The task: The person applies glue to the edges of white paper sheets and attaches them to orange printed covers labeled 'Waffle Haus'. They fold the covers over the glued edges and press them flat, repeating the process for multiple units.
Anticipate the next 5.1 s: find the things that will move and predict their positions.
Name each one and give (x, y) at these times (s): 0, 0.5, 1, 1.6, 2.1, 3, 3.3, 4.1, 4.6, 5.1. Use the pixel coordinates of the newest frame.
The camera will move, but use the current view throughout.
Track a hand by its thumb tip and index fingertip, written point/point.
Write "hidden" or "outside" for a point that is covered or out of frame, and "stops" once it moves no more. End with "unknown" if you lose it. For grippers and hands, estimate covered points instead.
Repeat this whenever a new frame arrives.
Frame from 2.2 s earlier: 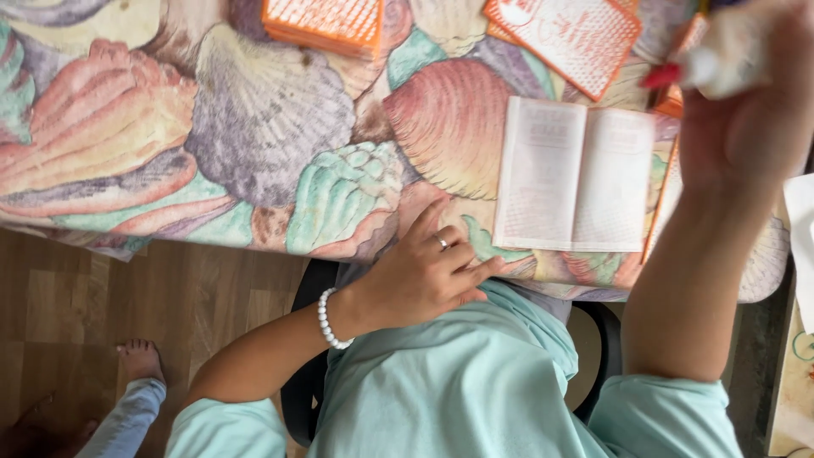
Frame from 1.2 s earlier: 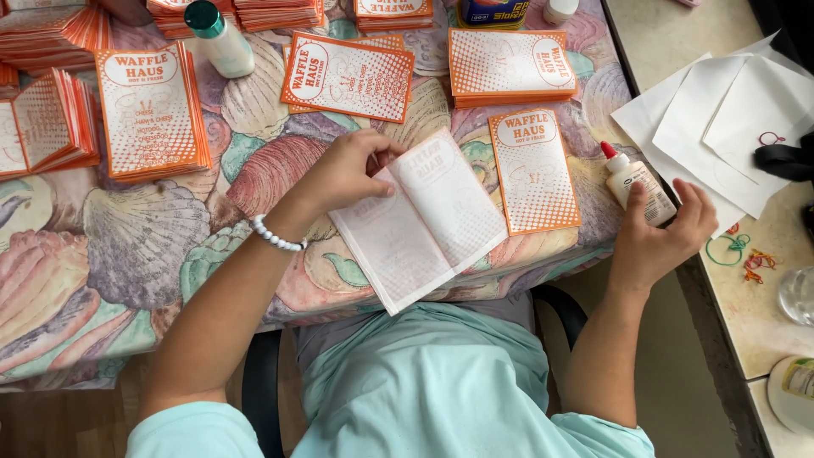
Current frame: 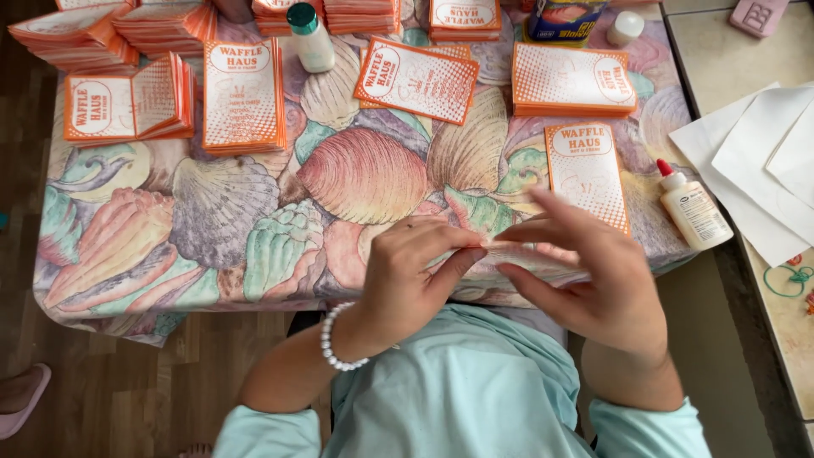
orange and white Waffle Haus paper wrapper: (509, 252) (521, 246) (516, 254) (518, 255) (494, 252) (471, 251) (498, 257) (513, 247) (519, 254) (525, 260)
left hand: (481, 255)/(477, 236) (468, 242)/(470, 234) (462, 244)/(462, 240) (466, 249)/(465, 245) (477, 253)/(480, 252) (424, 255)/(422, 250) (408, 264)/(403, 229) (447, 242)/(445, 225) (440, 239)/(439, 233) (446, 238)/(445, 236)
right hand: (506, 275)/(542, 190) (550, 257)/(620, 180) (556, 244)/(630, 183) (570, 244)/(631, 181) (505, 248)/(502, 245) (502, 236)/(503, 236) (510, 240)/(511, 240) (574, 231)/(611, 193) (602, 237)/(664, 181) (614, 235)/(670, 189)

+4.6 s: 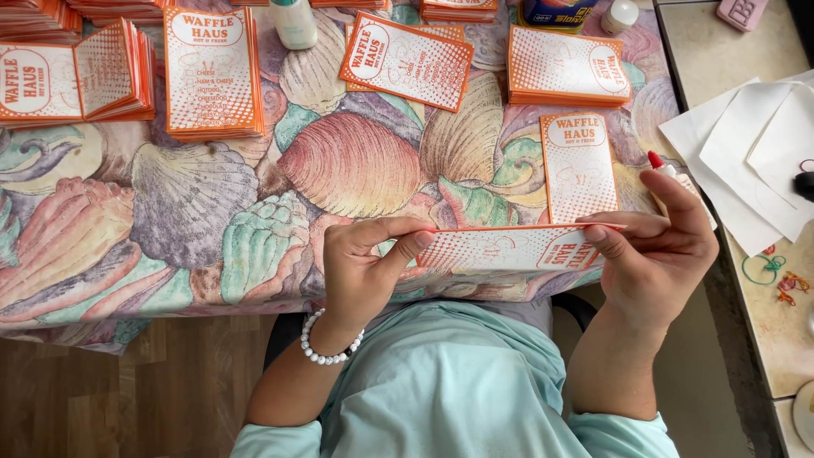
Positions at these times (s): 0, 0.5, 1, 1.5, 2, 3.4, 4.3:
orange and white Waffle Haus paper wrapper: (509, 247) (514, 253) (494, 245) (462, 241) (438, 234) (426, 239) (415, 222)
left hand: (430, 233)/(428, 227) (436, 232)/(434, 230) (434, 233)/(433, 231) (402, 225)/(403, 225) (365, 217)/(360, 216) (415, 232)/(415, 229) (350, 206)/(346, 208)
right hand: (590, 229)/(651, 174) (601, 228)/(656, 181) (544, 249)/(603, 196) (563, 194)/(542, 204) (505, 200)/(544, 134) (432, 231)/(445, 224) (490, 195)/(491, 198)

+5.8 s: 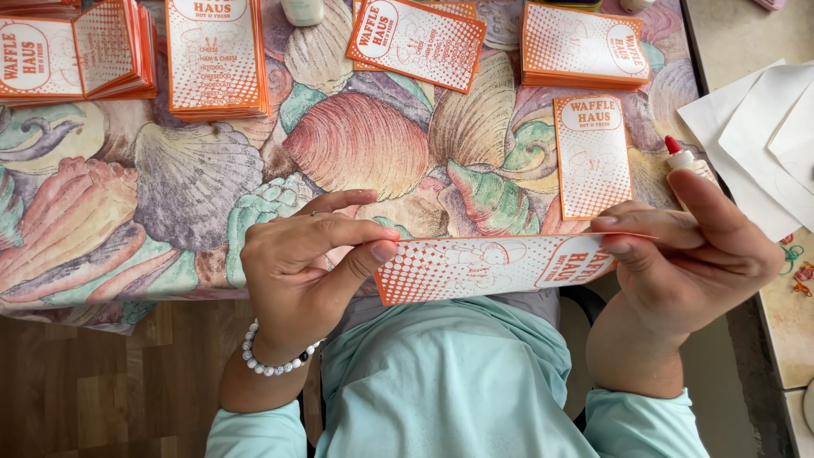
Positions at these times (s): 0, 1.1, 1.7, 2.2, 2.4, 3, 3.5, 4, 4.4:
orange and white Waffle Haus paper wrapper: (496, 265) (516, 208) (480, 213) (494, 198) (517, 195) (694, 158) (668, 152) (603, 157) (601, 155)
orange and white Waffle Haus paper wrapper: (416, 41) (416, 41) (416, 41) (416, 41) (416, 41) (416, 41) (416, 41) (416, 43) (427, 91)
left hand: (390, 243)/(388, 236) (470, 202)/(465, 188) (474, 199)/(461, 201) (459, 194)/(452, 194) (510, 256)/(514, 248) (492, 228)/(485, 212) (434, 151)/(426, 112) (457, 114)/(439, 79) (457, 156)/(439, 148)
right hand: (619, 235)/(691, 171) (594, 181)/(620, 166) (493, 198)/(491, 191) (667, 157)/(644, 163) (569, 226)/(554, 198) (732, 147)/(735, 153) (718, 131)/(718, 107) (575, 147)/(600, 116) (575, 151)/(576, 134)

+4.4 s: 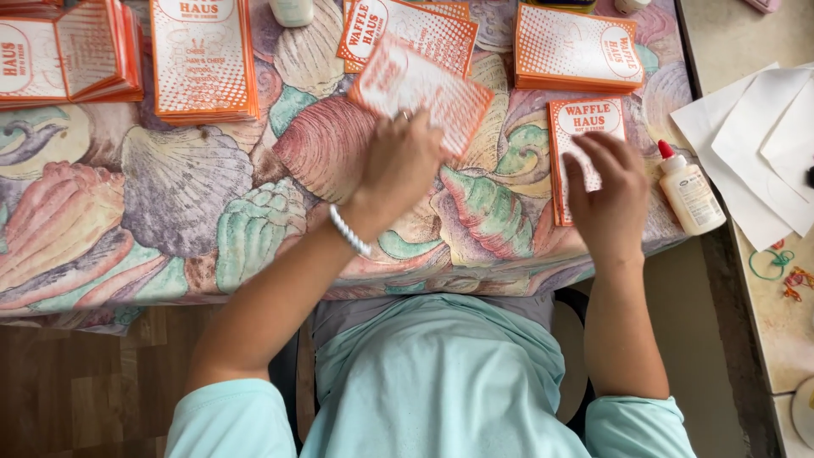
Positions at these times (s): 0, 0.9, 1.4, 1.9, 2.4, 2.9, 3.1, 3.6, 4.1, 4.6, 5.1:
white glue bottle with red tip: (691, 195) (691, 195) (691, 195) (691, 195) (691, 195) (691, 195) (671, 185) (712, 185) (639, 188) (459, 195) (303, 188)
orange and white Waffle Haus paper wrapper: (421, 94) (469, 199) (497, 207) (456, 204) (462, 175) (465, 158) stops
left hand: (451, 159)/(433, 151) (477, 258)/(479, 249) (472, 245)/(438, 246) (412, 204)/(375, 172) (424, 277)/(412, 221) (419, 299)/(417, 231) (417, 298)/(413, 238) (428, 289)/(420, 230) (434, 288)/(421, 229) (439, 296)/(428, 234) (436, 313)/(431, 234)
right hand: (568, 155)/(570, 138) (530, 227)/(525, 194) (499, 237)/(500, 212) (469, 233)/(473, 202) (476, 216)/(467, 189) (567, 182)/(566, 150) (665, 213)/(701, 167) (723, 196)/(748, 185) outside (522, 234)/(535, 203) (453, 204)/(473, 187)

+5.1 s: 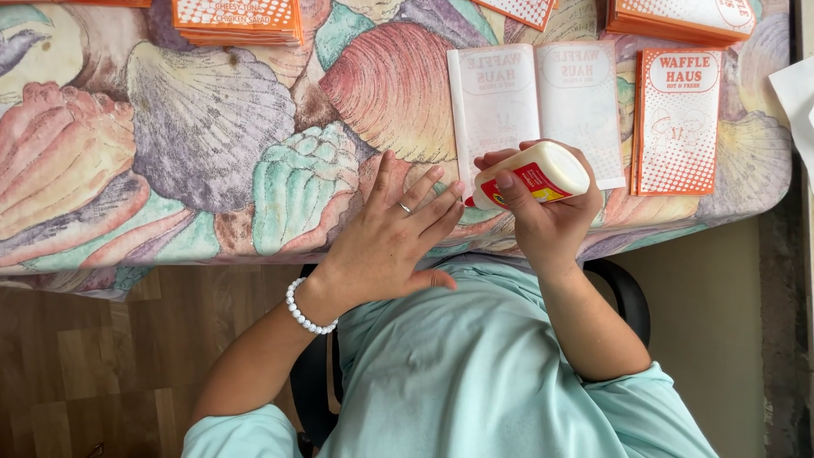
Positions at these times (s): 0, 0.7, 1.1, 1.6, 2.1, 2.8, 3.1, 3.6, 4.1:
white glue bottle with red tip: (532, 178) (542, 178) (538, 180) (537, 182) (546, 175) (585, 171) (612, 169) (640, 166) (683, 164)
right hand: (501, 173)/(525, 154) (506, 183)/(530, 164) (506, 183)/(522, 168) (507, 180)/(524, 183) (514, 175)/(534, 186) (552, 165)/(567, 183) (581, 161)/(594, 170) (613, 152)/(629, 167) (658, 148)/(672, 168)

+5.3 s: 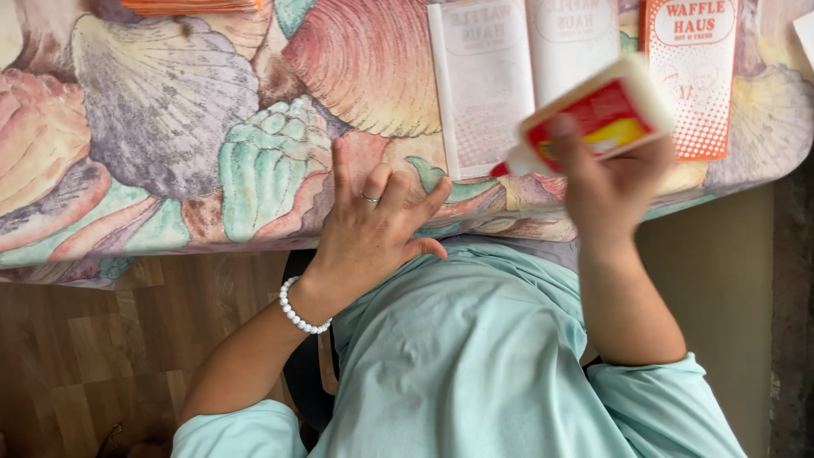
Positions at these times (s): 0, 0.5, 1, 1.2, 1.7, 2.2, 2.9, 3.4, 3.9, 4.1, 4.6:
white glue bottle with red tip: (591, 118) (529, 115) (530, 91) (529, 79) (530, 47) (527, 24) outside (504, 1) (641, 28) (704, 41) (739, 126)
orange and white Waffle Haus paper wrapper: (530, 80) (530, 80) (530, 80) (530, 80) (530, 80) (530, 80) (530, 80) (530, 80) (530, 80) (530, 80) (456, 65)
left hand: (452, 259)/(448, 179) (455, 262)/(457, 184) (462, 263)/(461, 186) (463, 264)/(462, 190) (464, 268)/(464, 192) (463, 268)/(467, 193) (467, 268)/(466, 194) (470, 269)/(462, 197) (473, 283)/(457, 204) (448, 184)/(449, 161) (459, 36)/outside
right hand: (555, 115)/(578, 121) (495, 113)/(511, 123) (497, 89)/(518, 101) (496, 77)/(518, 92) (496, 43)/(534, 53) (492, 11)/(524, 17) outside/(571, 0) outside unknown

